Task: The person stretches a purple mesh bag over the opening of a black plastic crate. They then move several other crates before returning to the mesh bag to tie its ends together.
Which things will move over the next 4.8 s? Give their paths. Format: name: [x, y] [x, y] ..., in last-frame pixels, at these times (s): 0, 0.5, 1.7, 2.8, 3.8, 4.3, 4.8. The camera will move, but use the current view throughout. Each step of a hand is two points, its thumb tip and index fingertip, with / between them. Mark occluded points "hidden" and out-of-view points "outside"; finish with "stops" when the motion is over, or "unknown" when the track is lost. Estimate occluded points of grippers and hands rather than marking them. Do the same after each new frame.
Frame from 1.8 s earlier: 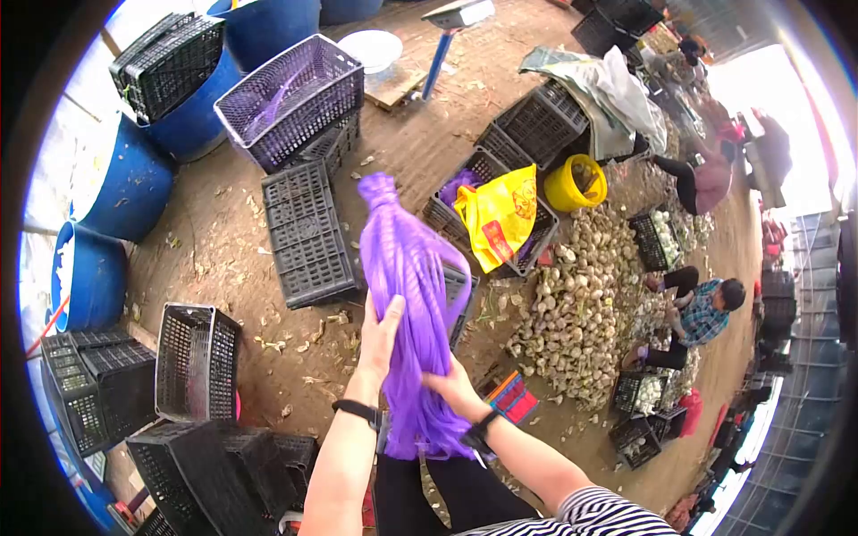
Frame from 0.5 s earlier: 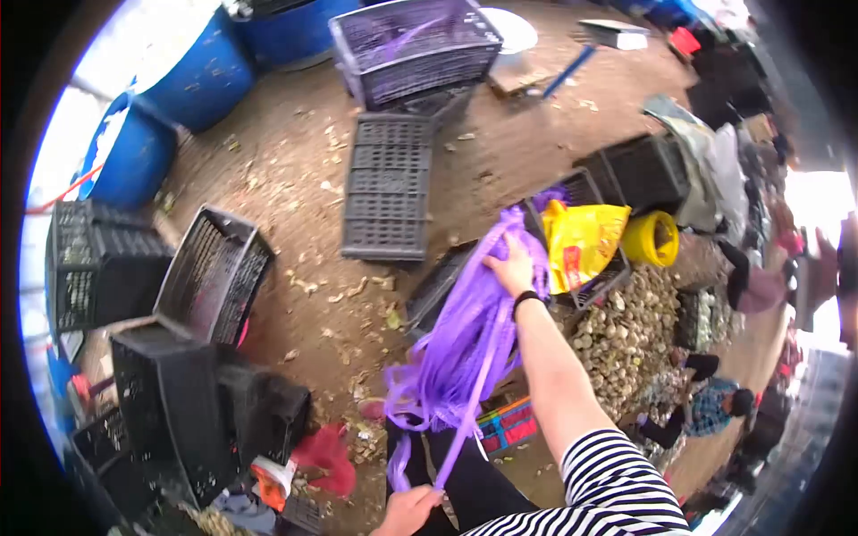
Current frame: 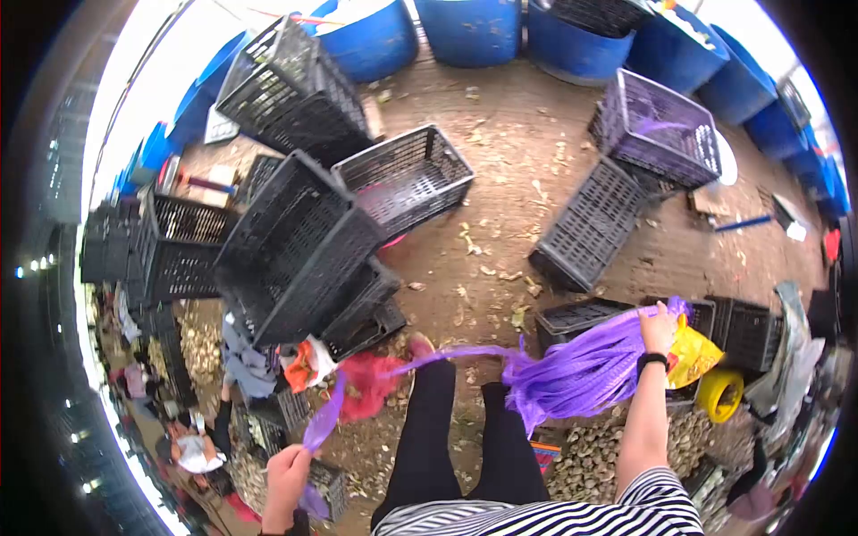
bundle of purple mesh bags: [590, 364] [266, 382] hidden hidden hidden hidden hidden
purple mesh bag: [328, 409] [173, 348] [137, 232] [145, 279] [159, 281] [209, 268] [214, 243]
left hand: [309, 451]/[318, 457] [137, 395]/[140, 395] [133, 224]/[135, 223] [139, 289]/[153, 276] [156, 281]/[156, 275] [203, 324]/[204, 323] [179, 294]/[195, 301]
right hand: [637, 314]/[659, 302] [227, 297]/[232, 298] [139, 219]/[146, 227] [123, 253]/[130, 258] [149, 274]/[158, 275] [220, 159]/[219, 160] [283, 111]/[283, 121]

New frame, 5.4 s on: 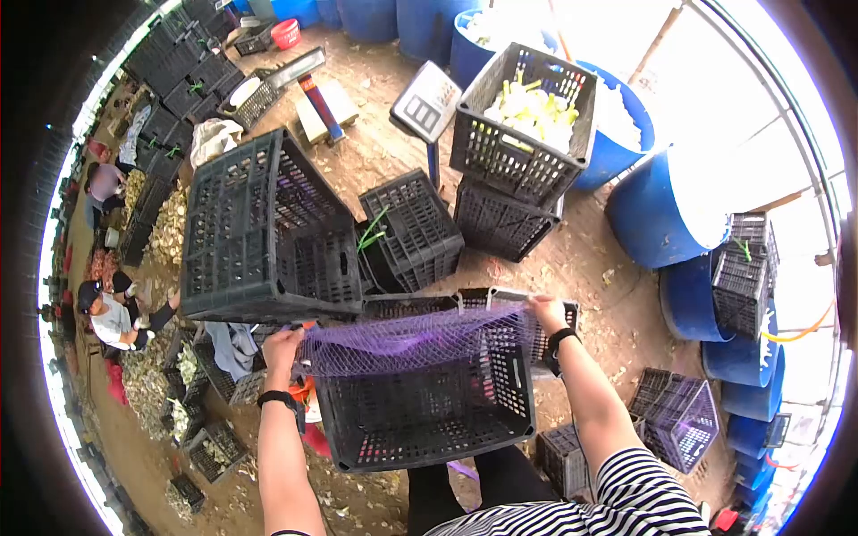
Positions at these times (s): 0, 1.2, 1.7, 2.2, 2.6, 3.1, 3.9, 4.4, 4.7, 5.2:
purple mesh bag: [409, 344] [431, 401] [427, 414] [430, 407] [423, 398] [420, 400] [424, 418] [410, 417] [437, 404] [438, 411]
black plastic crate: [422, 389] [425, 396] [420, 406] [424, 398] [421, 393] [418, 394] [424, 416] [415, 415] [445, 402] [448, 402]
left hand: [297, 326]/[296, 332] [312, 467]/[327, 469] [334, 464]/[341, 457] [306, 407]/[315, 407] [299, 350]/[301, 359] [312, 366]/[305, 373] [299, 360]/[307, 366] [308, 351]/[313, 355] [353, 372]/[352, 368] [354, 399]/[337, 370]
right hand: [525, 298]/[528, 304] [557, 413]/[554, 420] [540, 403]/[528, 414] [530, 365]/[526, 369] [490, 292]/[495, 307] [484, 299]/[486, 307] [487, 324]/[496, 333] [491, 319]/[490, 328] [503, 290]/[502, 293] [535, 311]/[540, 315]

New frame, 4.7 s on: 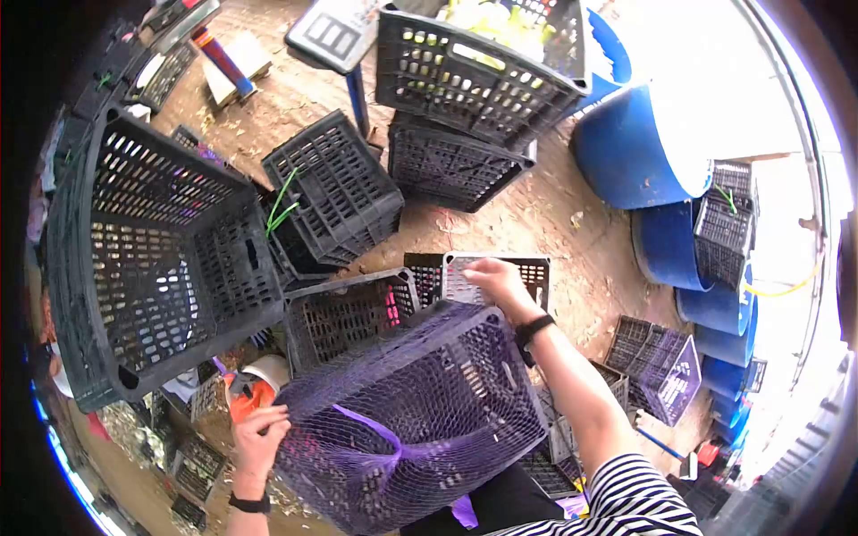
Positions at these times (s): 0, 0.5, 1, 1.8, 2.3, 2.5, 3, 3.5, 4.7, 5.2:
purple mesh bag: [399, 435] [401, 435] [456, 444] [714, 396] [703, 391] stops
black plastic crate: [409, 418] [407, 416] [433, 388] [692, 393] [689, 384] stops
black plastic crate: [161, 255] [161, 255] [161, 255] [161, 255] [161, 255] [161, 255] [161, 255] [146, 252] [329, 379] [332, 393]
left hand: [284, 423]/[282, 416] [295, 459]/[263, 425] [394, 534]/[395, 529] [578, 480]/[585, 448] [530, 481]/[516, 456] [502, 493]/[486, 471] [388, 535]/[360, 521] outside [273, 529]/[255, 492] [411, 514]/[409, 506]
right hand: [467, 272]/[466, 276] [510, 289]/[514, 290] [488, 530]/[485, 502] [706, 429]/[704, 428] [703, 421]/[697, 424] [662, 449]/[652, 453] [453, 393]/[458, 381] [59, 358]/[67, 351] outside [444, 493]/[442, 492]

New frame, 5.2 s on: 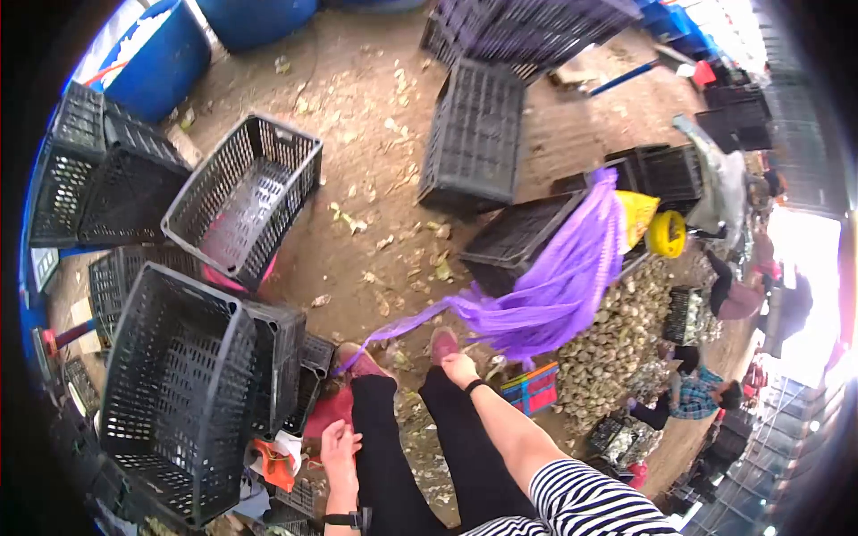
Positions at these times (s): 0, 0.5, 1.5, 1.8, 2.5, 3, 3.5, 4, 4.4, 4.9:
purple mesh bag: [399, 326] [403, 336] hidden hidden [226, 319] [135, 290] hidden hidden hidden [241, 269]
black plastic crate: [174, 391] [174, 391] [174, 391] [174, 391] [161, 391] [123, 398] hidden hidden hidden [153, 298]
left hand: [347, 432]/[342, 423] [353, 389]/[360, 392] unknown
right hand: [443, 360]/[443, 360] [380, 374]/[371, 366] [457, 411]/[448, 409] unknown

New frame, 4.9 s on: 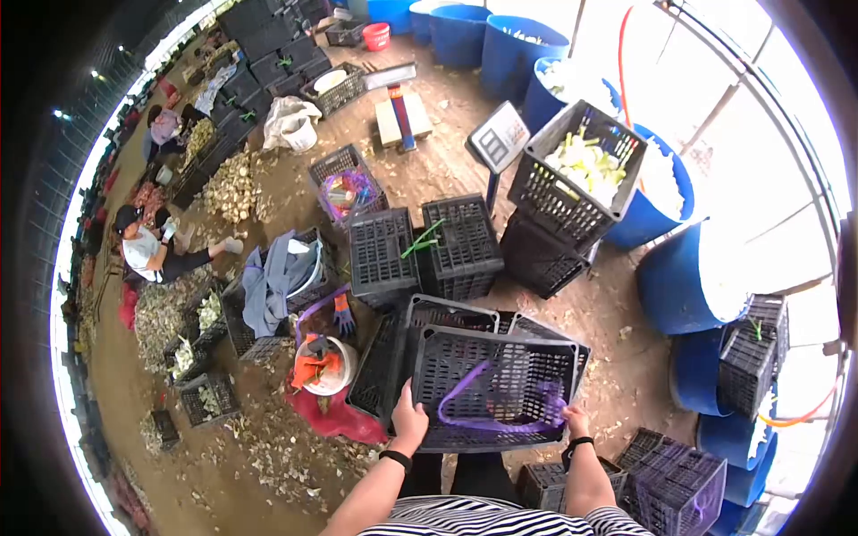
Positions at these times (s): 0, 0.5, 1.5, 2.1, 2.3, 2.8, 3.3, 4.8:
purple mesh bag: [499, 418] [450, 417] [495, 374] [308, 464] [293, 467] [290, 464] [270, 476] [361, 425]
black plastic crate: [493, 389] [410, 391] stops
left hand: [427, 407]/[408, 379] [333, 433]/[316, 415] [268, 443]/[262, 438] [292, 493]/[299, 455] [281, 456]/[280, 454] [274, 464]/[285, 449] [267, 469]/[277, 475] [245, 383]/[254, 386]
right hand: [561, 404]/[561, 408] [497, 397]/[497, 400] [536, 321]/[531, 330] [298, 414]/[299, 413] [305, 397]/[318, 395] [285, 457]/[287, 457] [275, 481]/[274, 483] [487, 420]/[484, 419]

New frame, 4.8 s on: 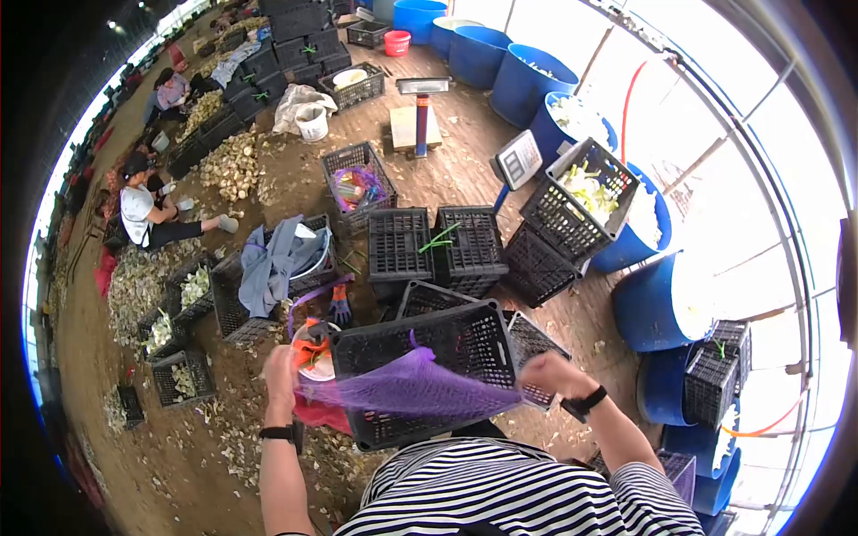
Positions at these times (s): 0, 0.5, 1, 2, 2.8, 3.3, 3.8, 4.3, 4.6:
purple mesh bag: [416, 386] [448, 382] [447, 361] [435, 369] [436, 359] [427, 341] [431, 355] [436, 376] [437, 384]
left hand: [283, 346]/[290, 351] [333, 358]/[339, 371] [321, 349]/[337, 364] [416, 348]/[418, 361] [308, 367]/[314, 377] [322, 355]/[322, 364] [319, 391]/[327, 393] [348, 436]/[360, 449] [336, 441]/[352, 453]
right hand: [528, 378]/[524, 378] [535, 331]/[532, 345] [577, 309]/[572, 319] [443, 380]/[471, 296] [544, 316]/[541, 321] [511, 319]/[519, 330] [531, 341]/[529, 346] [532, 376]/[531, 391] [518, 381]/[514, 385]

